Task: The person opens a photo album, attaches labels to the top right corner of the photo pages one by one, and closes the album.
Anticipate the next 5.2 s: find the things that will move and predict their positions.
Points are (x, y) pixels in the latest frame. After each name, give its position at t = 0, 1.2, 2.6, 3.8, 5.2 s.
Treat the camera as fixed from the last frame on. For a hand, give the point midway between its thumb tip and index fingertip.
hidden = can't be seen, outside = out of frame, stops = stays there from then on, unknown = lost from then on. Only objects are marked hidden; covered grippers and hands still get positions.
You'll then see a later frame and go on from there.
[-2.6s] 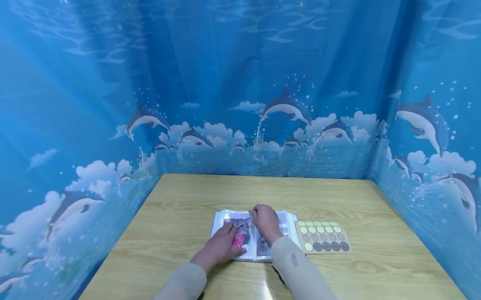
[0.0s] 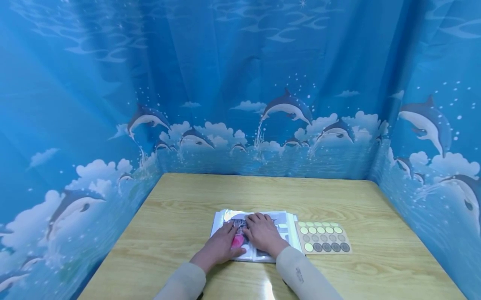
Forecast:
right hand: (243, 223) (243, 224) (244, 226) (240, 224) (254, 220)

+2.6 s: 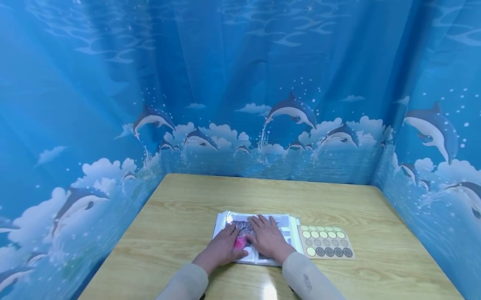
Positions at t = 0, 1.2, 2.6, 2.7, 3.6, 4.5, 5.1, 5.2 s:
left hand: (242, 242) (242, 241) (243, 240) (243, 240) (248, 227) (286, 230) (303, 238) (303, 240)
right hand: (247, 228) (243, 226) (256, 223) (257, 223) (286, 221) (330, 226) (346, 233) (348, 234)

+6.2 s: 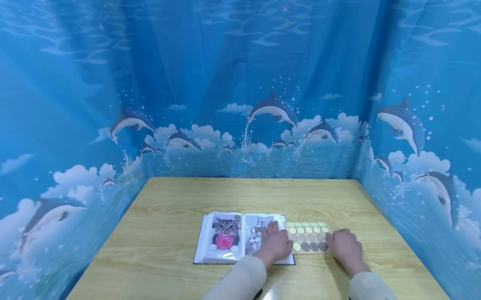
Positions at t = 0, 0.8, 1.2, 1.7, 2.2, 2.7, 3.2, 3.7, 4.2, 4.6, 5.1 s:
sheet of round gold labels: (310, 237) (300, 218) (297, 215) (296, 211) (296, 215) (294, 214) (287, 216) (281, 212) stops
round gold label: (305, 247) (305, 247) (305, 247) (305, 247) (305, 247) (305, 247) (305, 247) (280, 224) stops
left hand: (289, 237) (281, 215) (276, 213) (281, 220) (285, 229) (282, 223) stops
right hand: (331, 236) (324, 220) (321, 218) (320, 217) (319, 217) (316, 220) (299, 218) (283, 223) stops

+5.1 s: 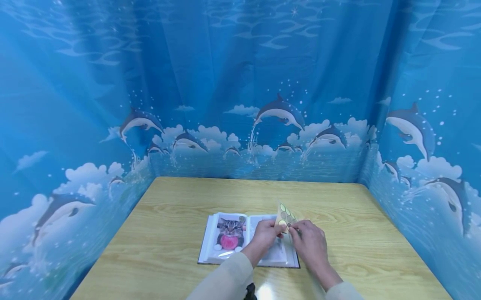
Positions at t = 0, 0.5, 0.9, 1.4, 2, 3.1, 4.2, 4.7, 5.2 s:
sheet of round gold labels: (286, 216) (287, 217) (288, 219) (291, 226) (299, 228) (317, 235) stops
round gold label: (289, 226) (288, 228) (289, 229) (299, 226) (306, 225) (299, 225) (294, 227) (292, 228) (288, 227)
left hand: (286, 227) (285, 227) (283, 227) (282, 231) (290, 235) (279, 233) (267, 239) stops
right hand: (290, 229) (292, 227) (295, 227) (301, 227) (309, 224) (303, 226) (297, 227) (295, 228) (291, 228)

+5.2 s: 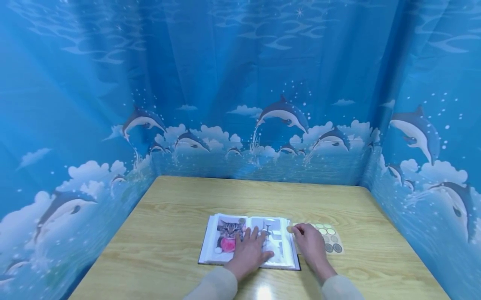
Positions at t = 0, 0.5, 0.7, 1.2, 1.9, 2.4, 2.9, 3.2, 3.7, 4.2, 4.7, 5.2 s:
round gold label: (290, 229) (286, 227) (284, 223) (280, 219) (278, 219) (276, 220) (274, 223) hidden hidden hidden hidden hidden
right hand: (293, 229) (288, 227) (286, 223) (283, 219) (279, 218) (276, 220) (274, 224) (274, 225) (271, 226) stops

